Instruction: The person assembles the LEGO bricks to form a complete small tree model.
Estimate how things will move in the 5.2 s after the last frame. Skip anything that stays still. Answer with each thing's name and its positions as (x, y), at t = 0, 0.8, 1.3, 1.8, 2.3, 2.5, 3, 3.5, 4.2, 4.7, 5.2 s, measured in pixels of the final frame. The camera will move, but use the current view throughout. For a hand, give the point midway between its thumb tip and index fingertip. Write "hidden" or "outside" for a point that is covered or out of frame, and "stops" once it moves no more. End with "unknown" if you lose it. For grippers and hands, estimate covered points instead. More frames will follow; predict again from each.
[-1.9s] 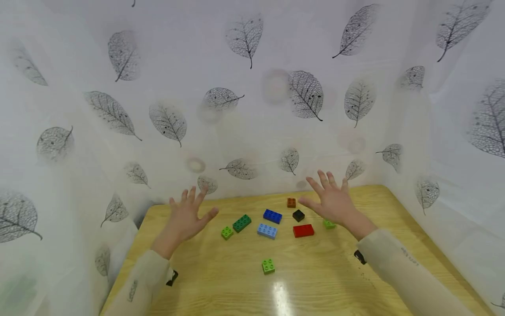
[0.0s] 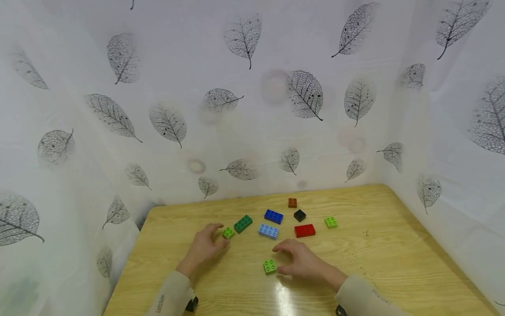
lime green square brick: (228, 233) (228, 233) (226, 230) (231, 231) (245, 238) (252, 244) (260, 252) (265, 257) stops
left hand: (225, 234) (227, 236) (225, 233) (229, 235) (243, 241) (250, 246) (259, 254) (264, 260) (267, 264) stops

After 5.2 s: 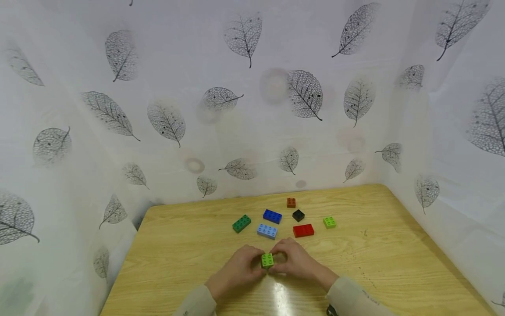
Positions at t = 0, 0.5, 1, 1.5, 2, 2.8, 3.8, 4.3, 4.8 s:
right hand: (268, 265) (268, 265) (268, 265) (267, 266) (268, 266) (269, 264) (323, 215) (329, 219) (329, 222)

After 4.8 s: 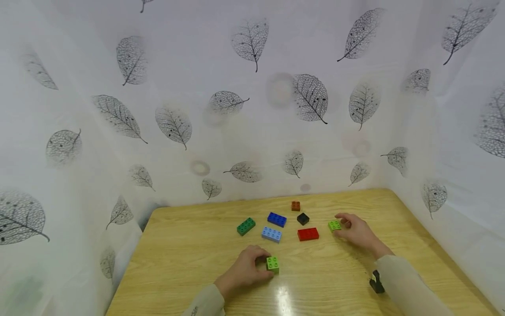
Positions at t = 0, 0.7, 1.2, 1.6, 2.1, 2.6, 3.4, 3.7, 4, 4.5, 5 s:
lime green square brick: (335, 226) (333, 226) (325, 225) (310, 232) (293, 244) (281, 253) (273, 259) stops
right hand: (334, 226) (334, 228) (325, 227) (310, 234) (293, 247) (280, 256) (273, 264) stops

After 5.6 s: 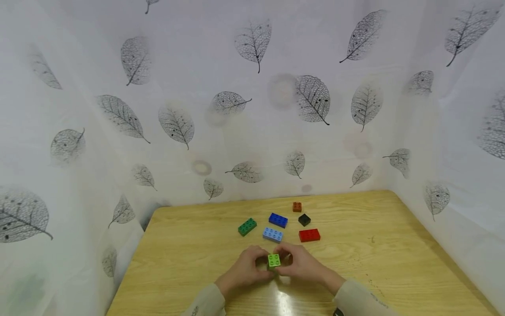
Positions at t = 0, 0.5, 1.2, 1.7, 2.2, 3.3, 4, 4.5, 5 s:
dark green rectangular brick: (248, 226) (248, 226) (248, 226) (247, 227) (246, 227) (253, 238) (260, 250) (263, 257) (264, 259)
left hand: (275, 269) (256, 245) (242, 228) (244, 230) (242, 231) (248, 242) (254, 254) (257, 260) (257, 263)

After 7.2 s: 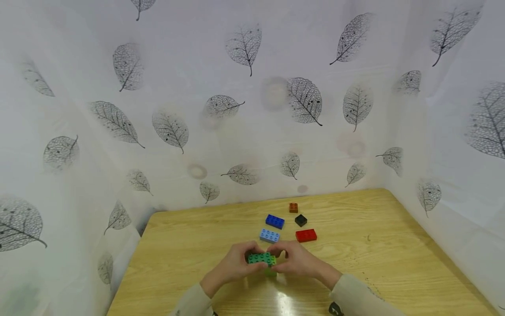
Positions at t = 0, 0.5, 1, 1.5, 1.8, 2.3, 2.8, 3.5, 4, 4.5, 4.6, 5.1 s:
red rectangular brick: (306, 235) (306, 235) (306, 235) (306, 235) (306, 235) (306, 235) (306, 235) (306, 235) (306, 235) (299, 235) (298, 236) (291, 240)
right hand: (267, 263) (267, 263) (268, 262) (268, 263) (268, 262) (275, 258) (300, 235) (303, 234) (303, 236) (296, 238) (295, 239) (287, 243)

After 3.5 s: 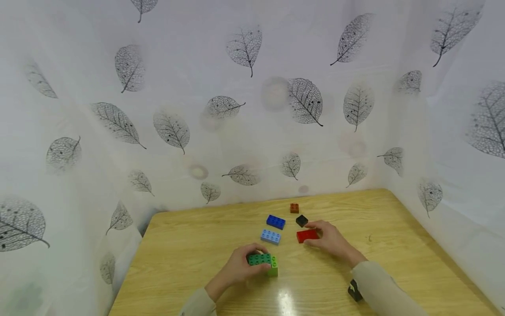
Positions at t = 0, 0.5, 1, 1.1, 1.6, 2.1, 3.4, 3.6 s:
red rectangular brick: (307, 235) (307, 235) (300, 235) (299, 236) (292, 240) (286, 248) (282, 257) (282, 257)
right hand: (304, 235) (304, 237) (297, 239) (296, 239) (288, 243) (281, 250) (278, 261) (278, 261)

